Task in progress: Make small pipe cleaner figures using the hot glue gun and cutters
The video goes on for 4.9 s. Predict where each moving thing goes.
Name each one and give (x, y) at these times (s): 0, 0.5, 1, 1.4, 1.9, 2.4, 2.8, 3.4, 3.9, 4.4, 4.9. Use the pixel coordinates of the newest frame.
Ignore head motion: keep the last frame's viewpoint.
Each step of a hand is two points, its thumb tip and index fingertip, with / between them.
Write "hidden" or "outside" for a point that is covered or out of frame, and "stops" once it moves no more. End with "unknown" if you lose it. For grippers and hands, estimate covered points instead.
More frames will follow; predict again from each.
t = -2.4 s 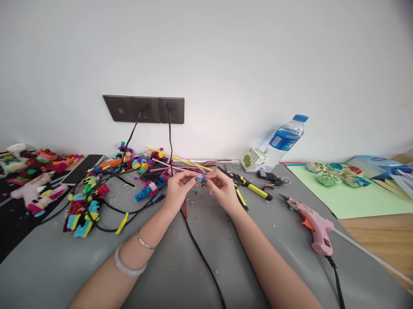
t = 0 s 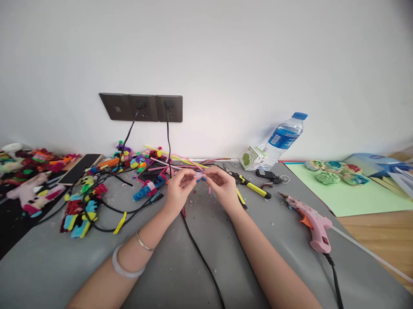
small folded pale pink pipe cleaner piece: (199, 176) (199, 176) (199, 174) (200, 174) (199, 174) (199, 175) (200, 179) (200, 178) (203, 184) (202, 179) (200, 177)
bent bright pink pipe cleaner: (196, 165) (196, 165) (196, 165) (196, 165) (196, 165) (196, 165) (196, 165) (196, 165) (196, 166) (195, 161) (204, 166)
left hand: (197, 178)/(196, 176) (199, 179)/(198, 179) (196, 178)/(197, 172) (197, 179)/(199, 173) (196, 177)/(196, 173) (197, 180)/(198, 173) (194, 183)/(201, 178) (194, 182)/(199, 177) (198, 188)/(204, 183) (200, 183)/(203, 179) (201, 180)/(200, 177)
right hand: (204, 177)/(203, 175) (204, 177)/(204, 176) (204, 177)/(205, 176) (204, 178)/(206, 175) (204, 176)/(203, 173) (205, 176)/(202, 169) (223, 171)/(220, 163) (208, 181)/(206, 174) (213, 181)/(205, 182) (209, 177)/(203, 175) (230, 162)/(224, 164)

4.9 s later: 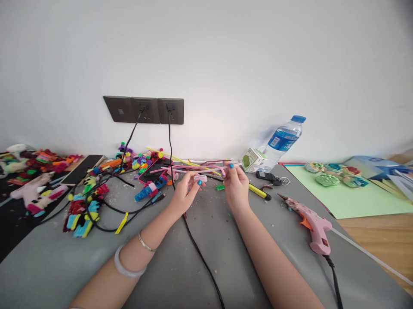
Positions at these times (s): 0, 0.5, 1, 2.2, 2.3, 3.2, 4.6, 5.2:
bent bright pink pipe cleaner: (205, 167) (212, 171) (218, 169) (209, 169) (211, 170) (209, 163) stops
long pale pink pipe cleaner: (185, 170) (197, 177) (206, 182) (205, 183) (206, 181) (217, 174) (220, 201) (220, 201)
small green, yellow and pink pom-pom figure: (221, 187) (221, 187) (221, 187) (221, 187) (221, 187) (221, 187) (221, 175) (215, 175)
left hand: (201, 181)/(201, 179) (206, 186)/(206, 184) (198, 175)/(196, 172) (196, 178)/(193, 172) (197, 178)/(194, 173) (198, 176)/(197, 175) (206, 188)/(204, 182) (207, 189)/(203, 184)
right hand: (231, 164)/(224, 165) (245, 162)/(238, 169) (245, 162)/(241, 170) (240, 163)/(226, 161) (243, 162)/(229, 161) (225, 167)/(232, 167) (216, 180)/(219, 174) (212, 180)/(214, 173)

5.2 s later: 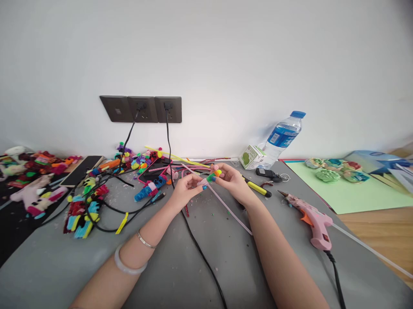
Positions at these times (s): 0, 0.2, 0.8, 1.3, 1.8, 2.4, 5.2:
small folded pale pink pipe cleaner piece: (203, 183) (202, 183) (202, 183) (206, 182) (206, 184) (208, 186) (211, 189)
small green, yellow and pink pom-pom figure: (214, 173) (213, 173) (223, 171) (217, 176) (214, 183) stops
pink hot glue gun: (312, 217) (312, 217) (312, 217) (312, 217) (312, 217) (312, 217) (303, 215)
left hand: (207, 188)/(203, 183) (207, 188)/(202, 183) (205, 189)/(201, 179) (205, 185)/(204, 180) (204, 185)/(202, 180) (211, 193)/(205, 190) (210, 195)/(213, 190)
right hand: (211, 178)/(213, 171) (211, 178)/(212, 166) (218, 174)/(218, 160) (215, 182)/(212, 171) (215, 176)/(212, 173) (207, 184)/(209, 186) (297, 217)/(285, 219)

